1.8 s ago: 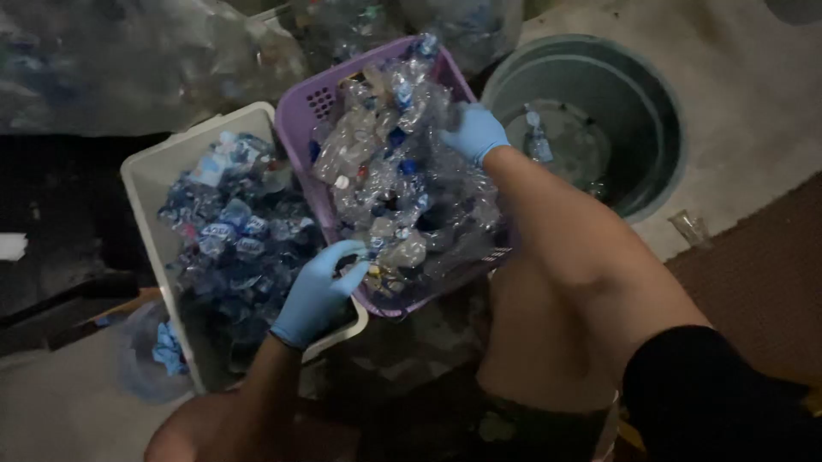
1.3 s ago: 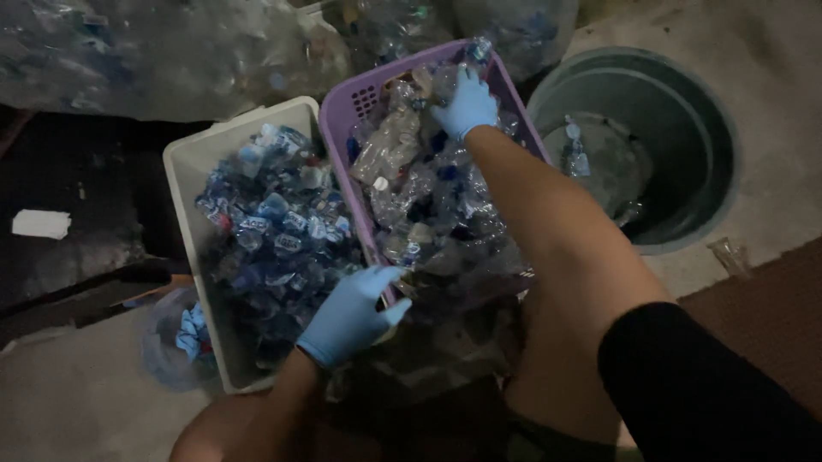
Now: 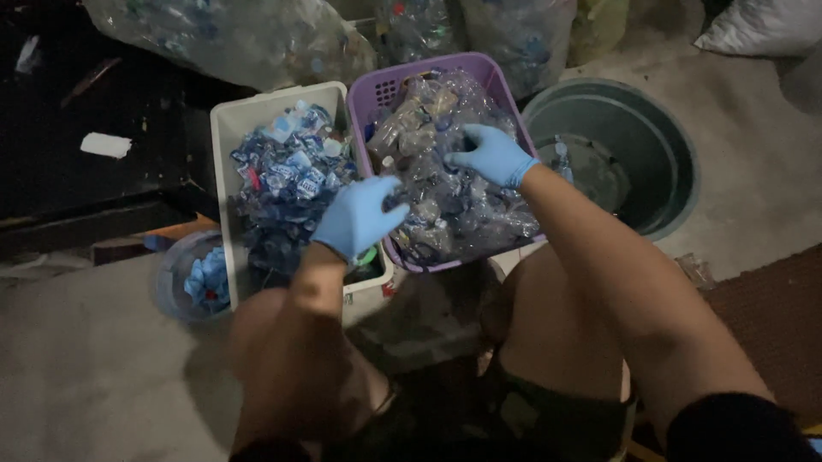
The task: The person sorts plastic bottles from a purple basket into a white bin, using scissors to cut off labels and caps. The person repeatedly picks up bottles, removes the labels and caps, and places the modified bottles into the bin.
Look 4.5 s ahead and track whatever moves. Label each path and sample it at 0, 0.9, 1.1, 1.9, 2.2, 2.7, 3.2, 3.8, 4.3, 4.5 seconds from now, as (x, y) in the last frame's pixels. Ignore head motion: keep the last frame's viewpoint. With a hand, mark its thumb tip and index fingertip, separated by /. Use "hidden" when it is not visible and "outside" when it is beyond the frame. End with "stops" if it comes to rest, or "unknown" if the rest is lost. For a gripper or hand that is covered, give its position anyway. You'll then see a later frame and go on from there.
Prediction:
small clear Aqua bottle: (452, 149) (388, 156) (373, 156) (345, 186) (319, 194) (359, 215) (349, 210) (335, 175) stops
blue and white Aqua label: hidden (384, 151) (367, 150) hidden hidden hidden hidden (320, 151) (315, 155) (317, 158)
left hand: (408, 204)/(399, 184) (395, 166)/(370, 137) (389, 155)/(356, 119) (345, 169)/(329, 143) (305, 141)/(294, 157) (362, 168)/(353, 154) (332, 171)/(313, 170) (344, 173)/(333, 160) (323, 163)/(318, 155) (319, 177)/(313, 170)
right hand: (438, 161)/(456, 136) (398, 192)/(399, 119) (375, 209)/(367, 124) (362, 217)/(368, 194) (349, 253)/(339, 204) (370, 245)/(360, 238) (371, 240)/(367, 224) (370, 268)/(367, 177) (412, 259)/(418, 247) (410, 255)/(415, 248)

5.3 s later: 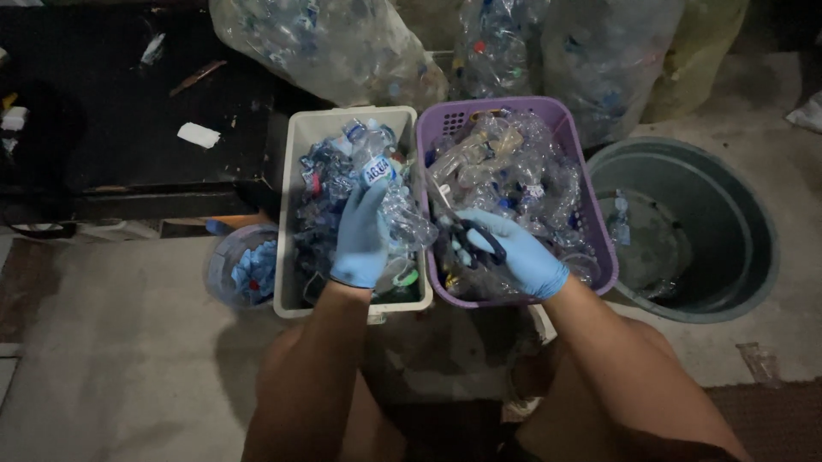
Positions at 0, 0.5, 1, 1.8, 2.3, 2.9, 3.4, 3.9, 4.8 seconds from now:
small clear Aqua bottle: (392, 193) (397, 198) (400, 198) (395, 196) (396, 197) (444, 233) (459, 233) stops
blue and white Aqua label: (378, 171) (384, 175) (388, 175) (384, 175) (387, 174) (449, 208) (456, 212) (457, 209) (445, 215)
dark-handled scissors: (460, 228) (458, 235) (455, 233) (447, 276) (447, 280) (457, 293) stops
left hand: (385, 204)/(378, 176) (390, 183)/(382, 171) (396, 186)/(390, 173) (387, 189)/(387, 181) (384, 192)/(385, 185) (458, 214)/(445, 202) (466, 237)/(449, 218) (448, 217)/(445, 217) (432, 216)/(428, 213)
right hand: (467, 229)/(456, 213) (466, 243)/(454, 235) (462, 242)/(452, 228) (451, 287)/(456, 281) (454, 282)/(461, 279) (463, 201)/(445, 193) (460, 202)/(457, 198) (459, 201)/(465, 205) (457, 212)/(465, 193)

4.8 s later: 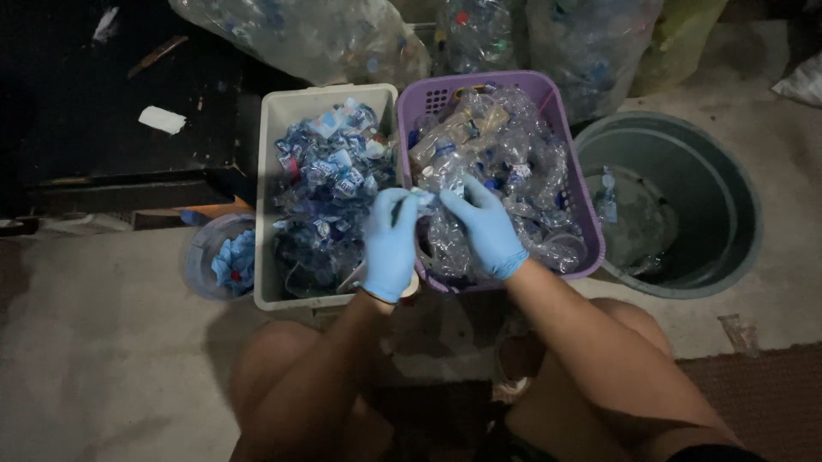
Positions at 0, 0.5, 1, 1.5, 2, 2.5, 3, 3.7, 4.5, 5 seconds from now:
small clear Aqua bottle: (447, 216) (438, 210) (429, 207) (431, 205) (437, 196) (439, 205) (421, 231) (411, 228) (518, 137) (654, 244)
blue and white Aqua label: (428, 199) (426, 195) (424, 205) (411, 200) (403, 193) (344, 164) hidden hidden hidden hidden
left hand: (414, 201)/(410, 197) (427, 202)/(422, 197) (424, 201)/(416, 202) (411, 198)/(402, 194) (403, 193)/(396, 197) (344, 142)/(334, 147) (428, 180)/(429, 166) (415, 193)/(404, 187) (410, 148)/(399, 126) (473, 174)/(475, 158)
right hand: (440, 195)/(448, 175) (446, 191)/(453, 168) (422, 219)/(436, 165) (438, 202)/(435, 168) (445, 226)/(440, 169) (423, 236)/(434, 212) (405, 262)/(406, 256) (412, 261)/(412, 255) (535, 182)/(533, 164) (658, 256)/(663, 257)

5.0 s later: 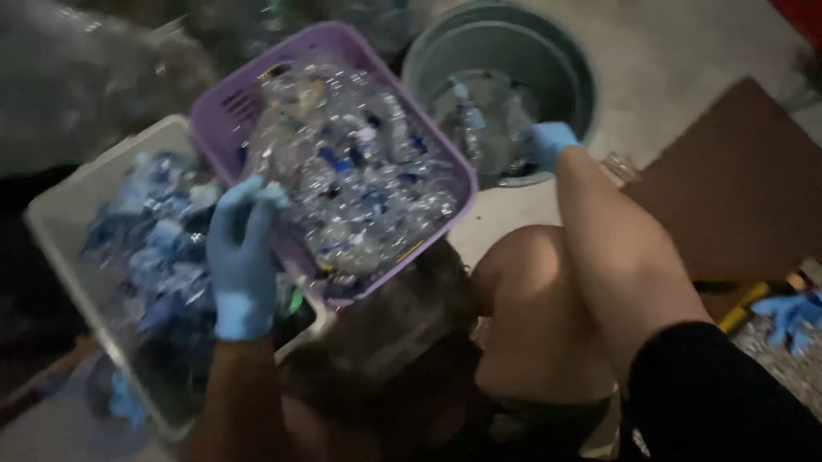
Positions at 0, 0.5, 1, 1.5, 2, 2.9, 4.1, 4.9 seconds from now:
small clear Aqua bottle: (518, 135) (498, 153) (472, 140) (472, 140) hidden hidden hidden hidden
large clear bottle with blue neck: hidden hidden hidden hidden (357, 121) (212, 162) (228, 201) (228, 273)
blue, red and white label: hidden hidden hidden hidden hidden (238, 154) (239, 172) (224, 238)
left hand: (268, 204)/(261, 184) (346, 185)/(349, 168) (353, 201)/(365, 202) (390, 281)/(377, 254) (351, 295)/(338, 261) (188, 221)/(119, 194) (217, 276)/(177, 247) (212, 304)/(189, 271)
right hand: (524, 145)/(530, 143) (517, 140)/(520, 147) (478, 117)/(491, 114) (383, 139)/(384, 130) (353, 149)/(371, 120) (248, 180)/(218, 121) (256, 113)/(273, 130) (210, 169)/(226, 181)

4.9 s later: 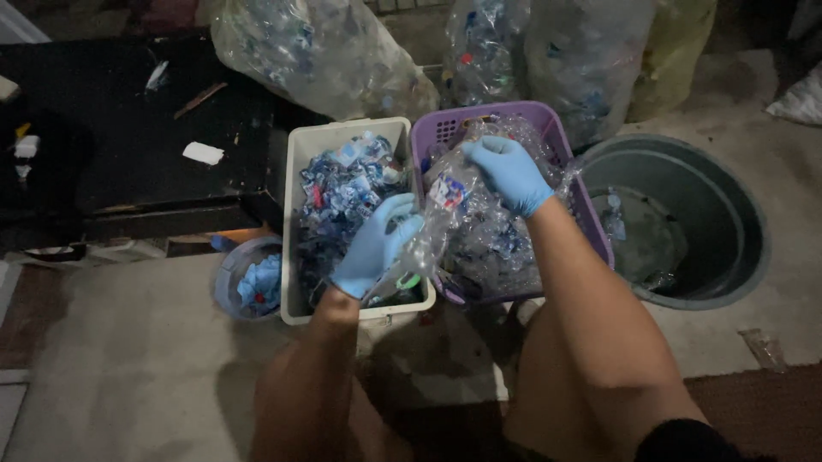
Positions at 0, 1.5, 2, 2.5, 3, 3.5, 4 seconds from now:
dark-handled scissors: (452, 287) (451, 243) (447, 232) (446, 229) (437, 236) (443, 230) (444, 229)
large clear bottle with blue neck: (435, 216) (383, 200) stops
blue, red and white label: (448, 193) (374, 177) (363, 184) stops
left hand: (430, 223)/(417, 200) (367, 177)/(393, 178) (380, 189)/(364, 177) (388, 192)/(372, 179) (378, 195)/(368, 184) (366, 198)/(370, 190) (389, 190)/(377, 185)
right hand: (464, 149)/(465, 161) (453, 266)/(454, 249) (459, 236)/(444, 229) (457, 236)/(442, 229) (444, 248)/(430, 237) (446, 244)/(432, 233) (452, 244)/(441, 232)

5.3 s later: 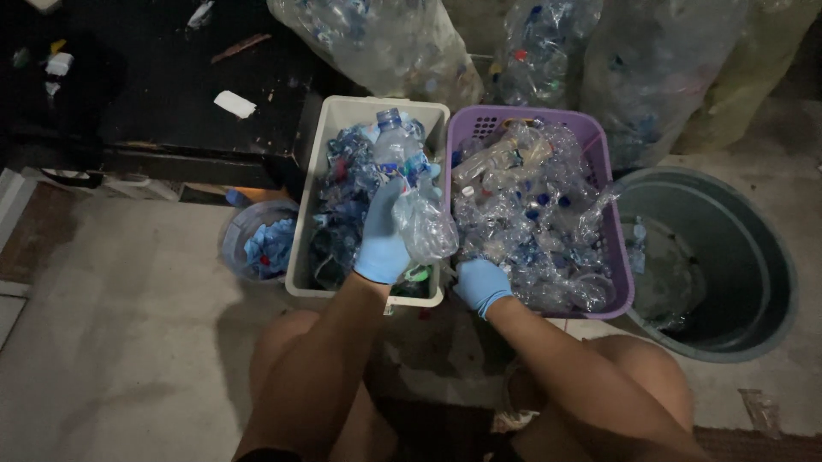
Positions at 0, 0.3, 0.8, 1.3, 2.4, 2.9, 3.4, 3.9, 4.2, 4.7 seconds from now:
dark-handled scissors: (459, 276) (459, 275) (464, 292) stops
large clear bottle with blue neck: (412, 189) (414, 189) (441, 210) (472, 217) (468, 224) (475, 226) (472, 223) (472, 223) (468, 219) (473, 216)
blue, red and white label: (405, 169) (408, 170) (434, 188) (473, 204) (473, 208) (495, 205) (493, 206) (486, 210) hidden hidden
left hand: (400, 180)/(428, 176) (404, 181)/(427, 178) (448, 200)/(441, 191) (457, 209)/(430, 184) (466, 215)/(466, 214) (472, 224)/(470, 225) (443, 199)/(434, 194) (462, 209)/(449, 201) (448, 209)/(441, 206) (459, 210)/(452, 201)
right hand: (457, 284)/(463, 278) (458, 279)/(464, 273) (476, 207)/(471, 187) (473, 213)/(485, 198) (480, 219)/(476, 221) (497, 209)/(497, 229) (476, 211)/(488, 214) (484, 218)/(481, 215) (481, 216)/(481, 194) (448, 245)/(459, 203)

